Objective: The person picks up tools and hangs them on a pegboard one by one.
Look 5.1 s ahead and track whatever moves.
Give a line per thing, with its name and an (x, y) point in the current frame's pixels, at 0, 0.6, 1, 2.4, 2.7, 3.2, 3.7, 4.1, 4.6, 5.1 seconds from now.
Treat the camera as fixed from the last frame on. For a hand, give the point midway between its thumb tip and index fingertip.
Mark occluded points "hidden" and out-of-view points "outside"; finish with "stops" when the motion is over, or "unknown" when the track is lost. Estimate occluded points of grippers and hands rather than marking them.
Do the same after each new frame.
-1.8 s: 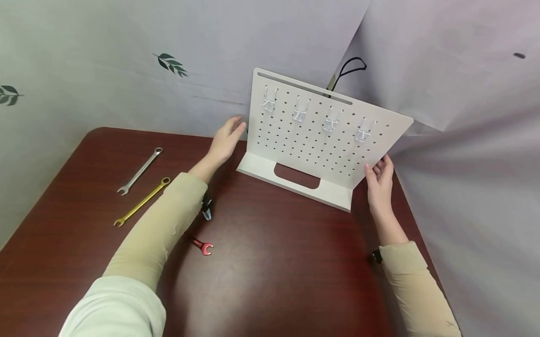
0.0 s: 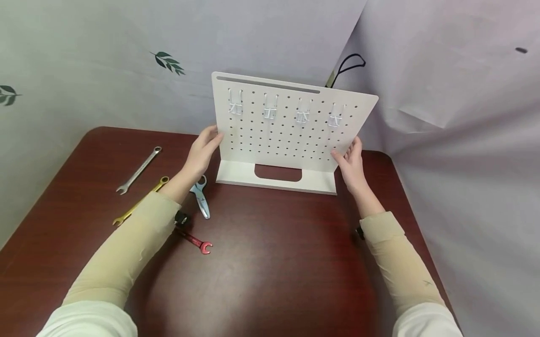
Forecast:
silver wrench: (139, 170) (139, 170) (139, 170) (139, 170) (139, 170) (139, 170) (139, 170) (148, 164) stops
left hand: (214, 128) (212, 129) (210, 129) (194, 125) (179, 134) (152, 149) (140, 161) (136, 162) stops
right hand: (341, 140) (342, 140) (361, 124) (352, 93) stops

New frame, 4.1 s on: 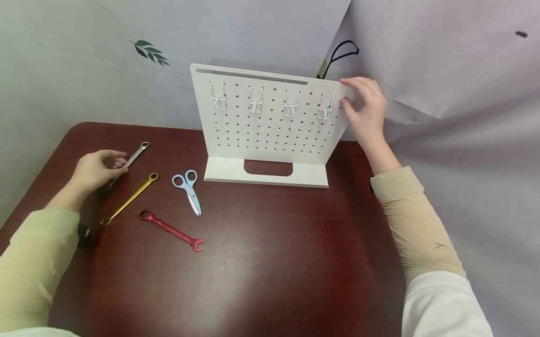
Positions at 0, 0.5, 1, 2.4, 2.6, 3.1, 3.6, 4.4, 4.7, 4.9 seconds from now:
silver wrench: (128, 165) (127, 164) (126, 164) (175, 140) (187, 137) (201, 135) (208, 133) (220, 124) stops
left hand: (117, 163) (116, 165) (116, 166) (168, 145) (179, 143) (193, 139) (202, 134) (212, 128) (210, 129) (203, 133)

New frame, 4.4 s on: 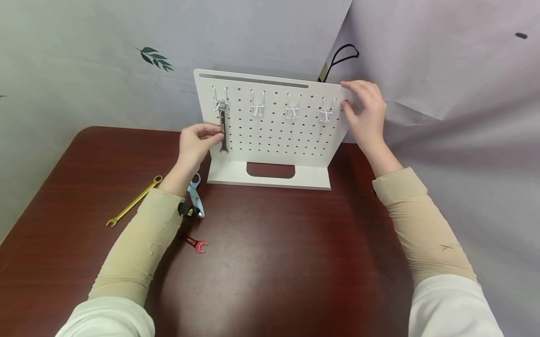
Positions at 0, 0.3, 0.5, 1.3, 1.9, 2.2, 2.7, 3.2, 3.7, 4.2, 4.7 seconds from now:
gold wrench: (134, 201) (134, 201) (134, 201) (134, 201) (134, 201) (137, 199) (138, 200) (138, 197) (136, 197) (139, 197) (162, 182)
left hand: (216, 131) (213, 132) (206, 136) (161, 172) (137, 193) (132, 196) (131, 198) (129, 198) (128, 200) (132, 199) (157, 182)

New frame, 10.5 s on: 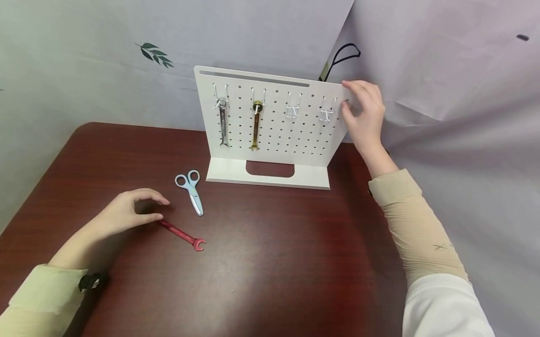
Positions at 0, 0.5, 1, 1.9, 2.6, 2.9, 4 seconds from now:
red wrench: (174, 229) (174, 229) (174, 230) (176, 223) (185, 211) (203, 201) (269, 168)
left hand: (158, 213) (152, 221) (151, 224) (149, 227) (161, 208) (184, 193) (264, 152)

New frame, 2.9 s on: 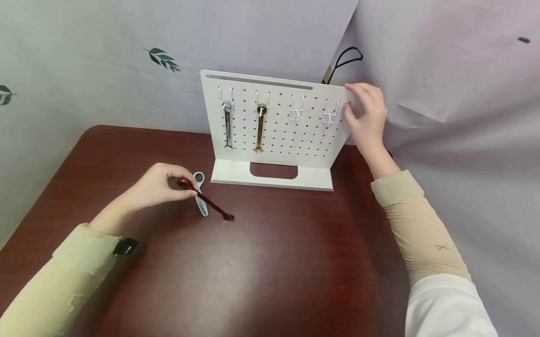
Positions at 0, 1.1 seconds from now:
red wrench: (208, 201) (273, 169)
left hand: (189, 193) (268, 154)

